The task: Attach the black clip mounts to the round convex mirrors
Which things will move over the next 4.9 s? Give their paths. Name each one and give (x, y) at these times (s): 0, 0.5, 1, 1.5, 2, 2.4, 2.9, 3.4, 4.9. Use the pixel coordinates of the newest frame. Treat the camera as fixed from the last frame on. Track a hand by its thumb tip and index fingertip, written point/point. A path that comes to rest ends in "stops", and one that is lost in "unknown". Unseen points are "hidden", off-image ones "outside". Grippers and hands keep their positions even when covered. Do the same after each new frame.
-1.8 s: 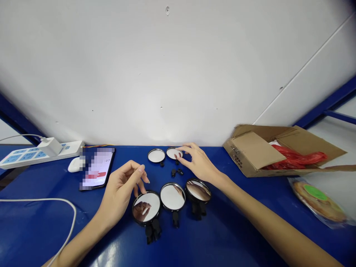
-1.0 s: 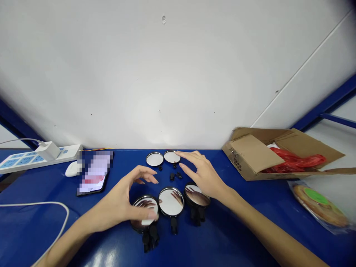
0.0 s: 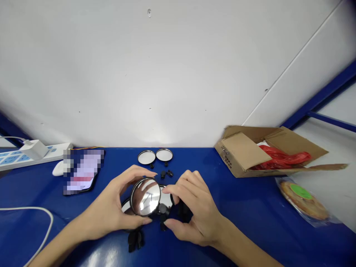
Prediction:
round black-rimmed convex mirror: (146, 197) (147, 189) (144, 189) (142, 195) (132, 174) (123, 167) (128, 167) (131, 169) (131, 169)
small black clip mount: (163, 210) (167, 200) (163, 204) (168, 192) (174, 181) (180, 167) (179, 168) (175, 170) (172, 170)
left hand: (150, 220)/(154, 175) (156, 213)/(153, 173) (158, 197)/(156, 213) (155, 209)/(144, 218) (145, 181)/(137, 196) (133, 164)/(134, 168) (134, 166)/(128, 157) (133, 170)/(126, 162) (135, 176)/(131, 162)
right hand: (161, 217)/(163, 196) (161, 202)/(165, 199) (165, 199)/(160, 198) (161, 206)/(160, 209) (171, 183)/(166, 177) (178, 168)/(174, 167) (178, 170)/(177, 175) (179, 171)/(175, 173) (181, 171)/(174, 174)

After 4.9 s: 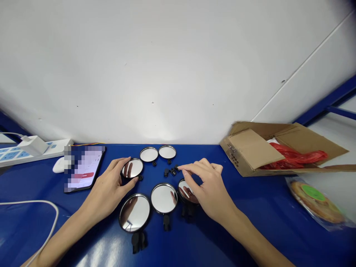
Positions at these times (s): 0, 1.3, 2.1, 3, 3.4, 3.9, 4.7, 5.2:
round black-rimmed convex mirror: (164, 198) (164, 198) (164, 199) (148, 187) (151, 190) (141, 203) (138, 205) (125, 170)
small black clip mount: (167, 222) (167, 222) (167, 222) (172, 196) (175, 201) (165, 212) (168, 215) (198, 160)
left hand: (137, 174)/(132, 159) (136, 175)/(133, 159) (139, 176)/(130, 159) (153, 193)/(143, 192) (155, 193)/(148, 193) (158, 218)/(148, 207) (149, 202)/(138, 200) (139, 165)/(135, 171)
right hand: (185, 170)/(177, 173) (163, 238)/(158, 193) (164, 241)/(158, 187) (172, 193)/(182, 177) (165, 203)/(170, 196) (167, 209)/(163, 208) (179, 211)/(171, 203) (189, 160)/(188, 158)

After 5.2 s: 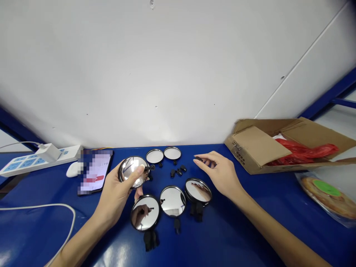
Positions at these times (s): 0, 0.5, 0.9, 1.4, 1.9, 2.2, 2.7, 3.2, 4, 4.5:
round black-rimmed convex mirror: (134, 171) (132, 167) (133, 163) (144, 172) (154, 153) (153, 152) (153, 155) stops
small black clip mount: (204, 160) (186, 165) stops
left hand: (147, 166)/(143, 173) (143, 165)/(140, 167) (141, 164)/(135, 159) (151, 174)/(148, 157) (138, 163)/(135, 155) (135, 164)/(131, 159) (136, 166)/(131, 164) (139, 168)/(134, 167) (141, 170)/(137, 168) (162, 205)/(162, 187)
right hand: (194, 160)/(194, 158) (190, 164)/(186, 164) (191, 163)/(186, 162) (162, 179)/(161, 177) (160, 161)/(164, 166) (157, 159)/(162, 165) (157, 162)/(164, 167) (157, 164)/(163, 165) (169, 166)/(172, 170) (196, 161)/(195, 168)

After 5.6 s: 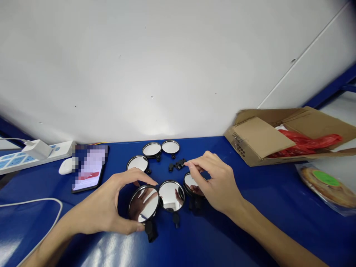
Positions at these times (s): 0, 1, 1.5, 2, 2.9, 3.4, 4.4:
round black-rimmed convex mirror: (144, 204) (145, 195) (147, 201) (145, 213) (127, 184) (131, 187) (142, 189)
small black clip mount: (151, 230) (165, 200) (163, 210) (161, 221) (196, 159) hidden hidden
left hand: (138, 225)/(153, 184) (150, 193)/(165, 176) (146, 197)/(164, 176) (152, 213)/(169, 191) (132, 181)/(143, 162) (136, 184)/(146, 167) (146, 190)/(153, 168)
right hand: (191, 162)/(188, 171) (166, 199)/(165, 196) (170, 197)/(162, 198) (156, 230)/(176, 223) (195, 161)/(189, 158) (178, 168)/(173, 157) (157, 197)/(160, 196)

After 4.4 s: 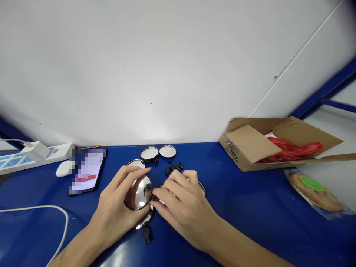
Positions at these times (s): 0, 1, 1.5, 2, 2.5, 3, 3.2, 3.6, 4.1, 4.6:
round black-rimmed convex mirror: (139, 191) (168, 150) stops
round black-rimmed convex mirror: (144, 216) (144, 216) (144, 216) (138, 212) (138, 209) (147, 201) (149, 201) (146, 200) (146, 203) (112, 173)
small black clip mount: (147, 234) (147, 234) (147, 234) (146, 236) (148, 232) (166, 208) (165, 202) (162, 203) hidden hidden
left hand: (143, 193)/(151, 170) (139, 178)/(138, 162) (139, 181)/(143, 178) (134, 233)/(151, 202) (132, 225)/(144, 196) (153, 207)/(159, 181) (154, 209)/(162, 181) (147, 203)/(163, 187) (145, 207)/(161, 208) (124, 175)/(132, 170)
right hand: (154, 198)/(156, 199) (168, 154)/(174, 162) (172, 151)/(177, 163) (190, 157)/(189, 167) (192, 158)/(189, 165) (160, 214)/(165, 207) (164, 205)/(166, 202) (158, 202)/(164, 199) (161, 212)/(164, 214) (174, 184)/(180, 191)

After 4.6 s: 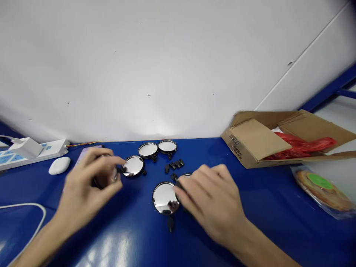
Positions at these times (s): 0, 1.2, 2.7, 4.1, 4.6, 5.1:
round black-rimmed convex mirror: (106, 172) (122, 173) (131, 165) stops
round black-rimmed convex mirror: (166, 198) (166, 198) (166, 198) (168, 198) (158, 202) (153, 212)
stack of round convex mirrors: (194, 186) (194, 186) hidden (192, 186) (183, 192) (180, 195)
left hand: (120, 174)/(128, 168) (139, 173)/(133, 157) unknown
right hand: (174, 184)/(180, 192) (185, 165)/(178, 165) (137, 171)/(146, 176) (193, 172)/(193, 175) (186, 178)/(186, 181) (182, 175)/(182, 185)

